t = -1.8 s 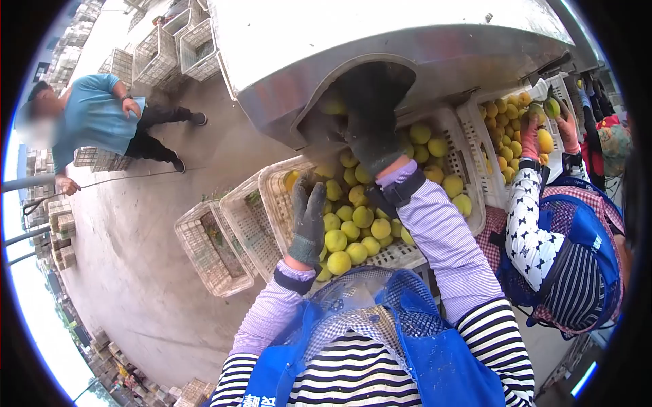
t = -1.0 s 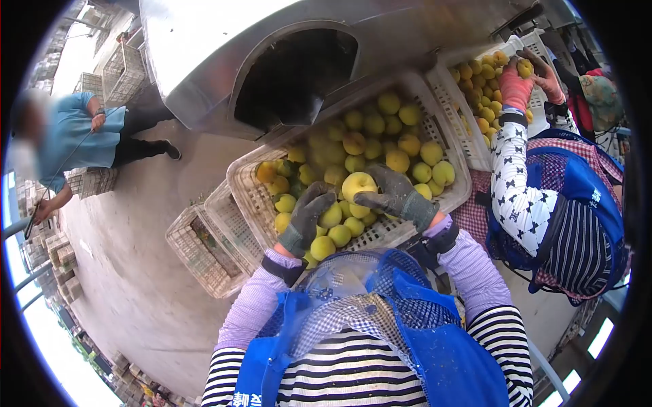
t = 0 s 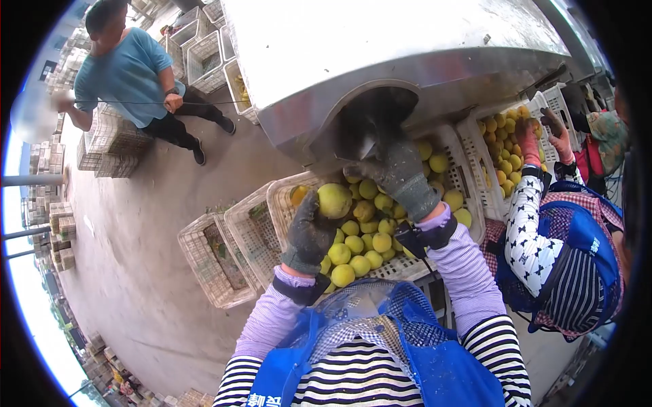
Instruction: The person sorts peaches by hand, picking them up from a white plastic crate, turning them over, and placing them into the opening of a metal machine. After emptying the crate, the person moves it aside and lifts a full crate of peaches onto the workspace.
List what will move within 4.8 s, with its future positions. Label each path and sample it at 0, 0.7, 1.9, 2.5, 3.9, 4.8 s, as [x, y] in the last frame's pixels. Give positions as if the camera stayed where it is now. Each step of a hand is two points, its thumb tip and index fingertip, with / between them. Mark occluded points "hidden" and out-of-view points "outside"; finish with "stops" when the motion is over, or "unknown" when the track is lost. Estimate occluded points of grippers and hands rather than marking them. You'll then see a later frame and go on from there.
yellow-green peach: [333, 200] [357, 181] hidden hidden hidden hidden
yellow-green peach: hidden hidden [401, 222] [351, 153] hidden hidden
yellow-green peach: hidden hidden [381, 258] [328, 234] hidden hidden
left hand: [313, 194]/[330, 181] [358, 205]/[325, 171] [388, 232]/[395, 213] [316, 214]/[326, 196] [354, 259]/[351, 242] [364, 276]/[371, 268]
right hand: [342, 168]/[362, 122] [352, 201]/[374, 154] [409, 244]/[412, 204] [341, 169]/[363, 136] [395, 210]/[399, 197] [413, 228]/[393, 202]

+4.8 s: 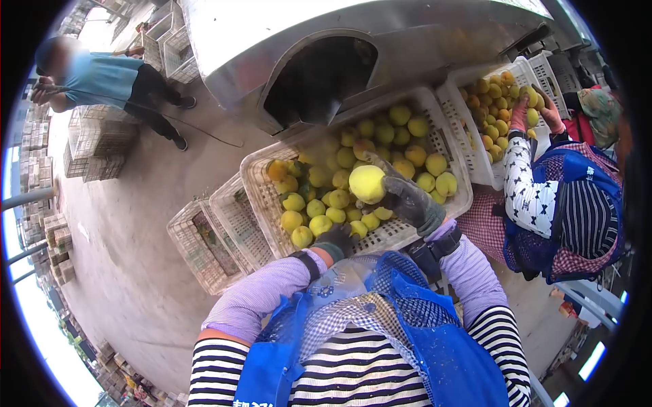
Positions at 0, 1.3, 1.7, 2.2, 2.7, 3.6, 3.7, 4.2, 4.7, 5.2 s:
yellow-green peach: [368, 183] [309, 101] hidden hidden hidden hidden hidden hidden hidden hidden
yellow-green peach: hidden [285, 180] [283, 175] [316, 137] hidden hidden hidden hidden hidden hidden
yellow-green peach: hidden [294, 221] [288, 222] [310, 192] [294, 187] [305, 164] [308, 158] [314, 122] hidden hidden
left hand: [349, 246]/[357, 238] [273, 191]/[272, 163] [271, 194]/[276, 161] [300, 154]/[310, 147] [290, 171]/[290, 149] [290, 147]/[316, 142] [305, 151]/[314, 135] [289, 155]/[312, 157] [355, 193]/[338, 177] [332, 180]/[324, 160]
right hand: [387, 182]/[365, 159] [299, 119]/[322, 82] [299, 197]/[308, 131] [308, 160]/[327, 113] [297, 116]/[312, 81] [304, 192]/[319, 137] [301, 185]/[318, 131] [304, 138]/[325, 104] [367, 161]/[372, 144] [353, 186]/[366, 145]

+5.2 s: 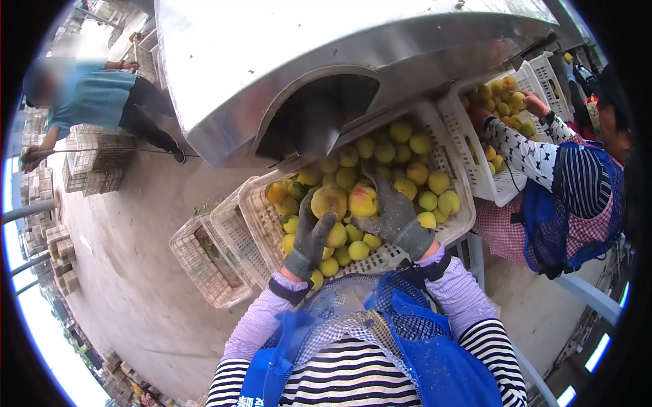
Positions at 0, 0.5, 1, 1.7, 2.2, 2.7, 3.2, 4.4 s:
red-blushed yellow peach: [363, 200] [315, 145] hidden hidden hidden hidden hidden hidden
mottled yellow peach: [329, 202] [287, 191] [304, 193] [313, 120] hidden hidden hidden hidden
yellow-green peach: [334, 235] [303, 224] [306, 230] [302, 220] [316, 207] [313, 138] hidden hidden
left hand: [333, 213]/[324, 190] [289, 204]/[292, 179] [311, 218]/[289, 174] [282, 191]/[293, 161] [294, 195]/[318, 177] [283, 193]/[303, 181] [350, 188]/[347, 172] [288, 185]/[307, 171]
right hand: [354, 218]/[367, 175] [307, 164]/[328, 125] [319, 210]/[331, 146] [297, 143]/[318, 106] [312, 233]/[323, 177] [303, 153]/[321, 117] [373, 182]/[372, 173] [313, 145]/[321, 116]

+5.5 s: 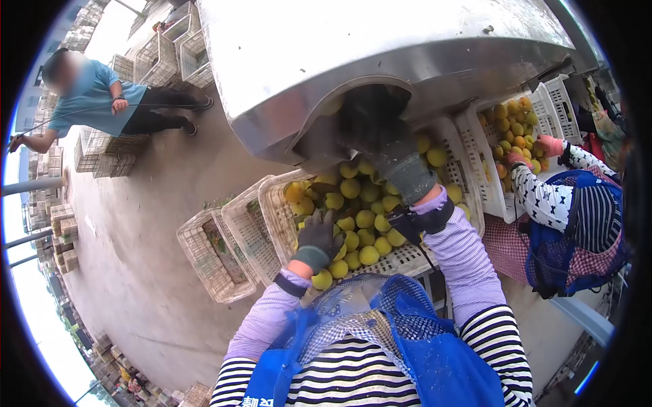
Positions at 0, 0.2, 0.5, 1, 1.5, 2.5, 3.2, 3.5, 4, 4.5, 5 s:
yellow-green peach: hidden hidden hidden [396, 200] [392, 219] [333, 134] hidden hidden hidden hidden hidden
yellow-green peach: hidden hidden hidden hidden [352, 215] [324, 215] [348, 225] [344, 205] [340, 146] hidden hidden
yellow peach: hidden hidden hidden hidden [348, 248] [301, 221] [309, 257] [299, 235] [301, 201] [301, 209] [338, 154]
yellow-green peach: hidden hidden hidden hidden hidden [315, 257] [324, 288] [316, 269] [318, 239] [314, 259] [333, 243]
left hand: [339, 235]/[331, 210] [348, 247]/[351, 229] [351, 241]/[348, 230] [350, 250]/[340, 232] [352, 226]/[346, 211] [280, 235]/[313, 213] [283, 276]/[337, 212] [267, 255]/[327, 201] [281, 227]/[313, 198] [292, 231]/[315, 200] [329, 214]/[319, 184]
right hand: [355, 136]/[362, 121] [402, 172]/[403, 165] [392, 182]/[393, 173] [397, 223]/[398, 186] [384, 239]/[398, 193] [327, 153]/[341, 120] [339, 246]/[355, 191] [333, 232]/[355, 178] [335, 162]/[351, 131] [326, 204]/[343, 154] [332, 170]/[349, 134]

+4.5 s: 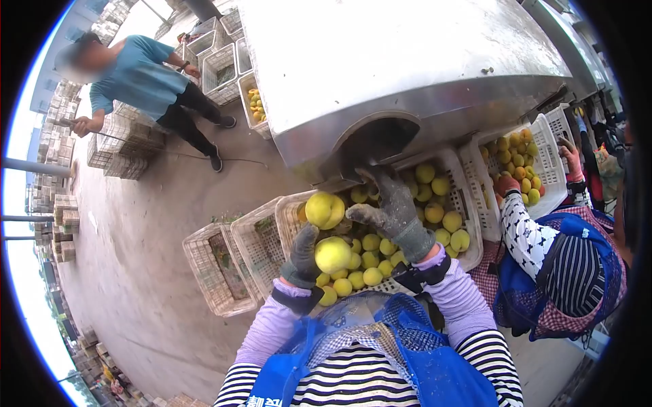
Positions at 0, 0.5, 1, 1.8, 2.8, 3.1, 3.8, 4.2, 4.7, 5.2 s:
yellow peach: [325, 210] [358, 169] hidden hidden hidden hidden hidden hidden hidden hidden
yellow-green peach: [333, 254] [348, 245] [347, 234] [356, 150] hidden hidden hidden hidden hidden hidden
red-blushed yellow peach: hidden hidden hidden hidden hidden [385, 213] [362, 165] hidden hidden hidden
yellow-green peach: hidden hidden hidden hidden hidden [361, 204] [332, 199] [335, 198] [370, 220] [366, 160]
yellow peach: hidden hidden hidden hidden hidden [364, 233] [341, 233] [338, 234] [358, 244] [354, 234]
left hand: [318, 225]/[337, 205] [348, 217]/[339, 194] [339, 221]/[341, 199] [329, 213]/[326, 202] [374, 203]/[361, 193] [360, 203]/[369, 195] [333, 214]/[332, 188] [336, 214]/[330, 186] [379, 239]/[353, 212] [362, 216]/[336, 198]
right hand: [347, 206]/[364, 166] [352, 183]/[369, 152] [346, 250]/[362, 199] [349, 167]/[366, 138] [377, 196]/[380, 184] [390, 222]/[385, 192] [359, 180]/[375, 151] [352, 159]/[362, 133] [367, 245]/[382, 198] [358, 175]/[371, 149]

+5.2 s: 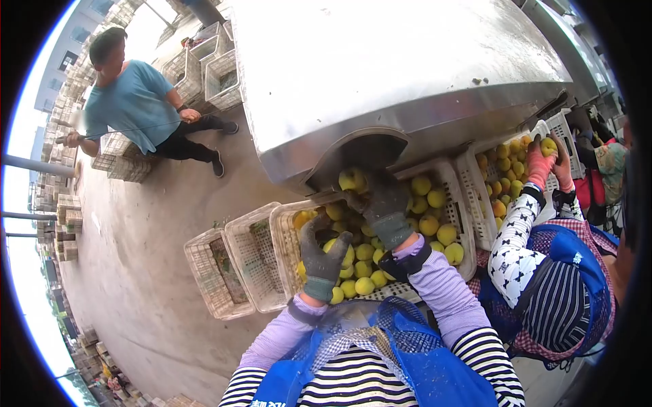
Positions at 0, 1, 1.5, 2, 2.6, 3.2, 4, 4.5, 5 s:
yellow peach: [339, 252] [351, 234] [350, 195] hidden hidden hidden hidden hidden hidden
leafy yellow-green peach: hidden hidden hidden hidden [348, 263] [334, 268] [327, 229] [346, 226] [340, 153]
left hand: [348, 235]/[323, 217] [362, 252]/[333, 218] [320, 231]/[308, 210] [351, 239]/[348, 226] [348, 238]/[350, 229] [338, 241]/[347, 221] [311, 227]/[328, 218] [326, 227]/[342, 211] [317, 239]/[305, 223]
right hand: [344, 194]/[358, 168] [342, 257]/[368, 209] [344, 208]/[363, 175] [398, 226]/[399, 220] [373, 254]/[364, 231] [352, 259]/[374, 213] [341, 233]/[354, 182] [343, 251]/[361, 202] [341, 177]/[355, 161]

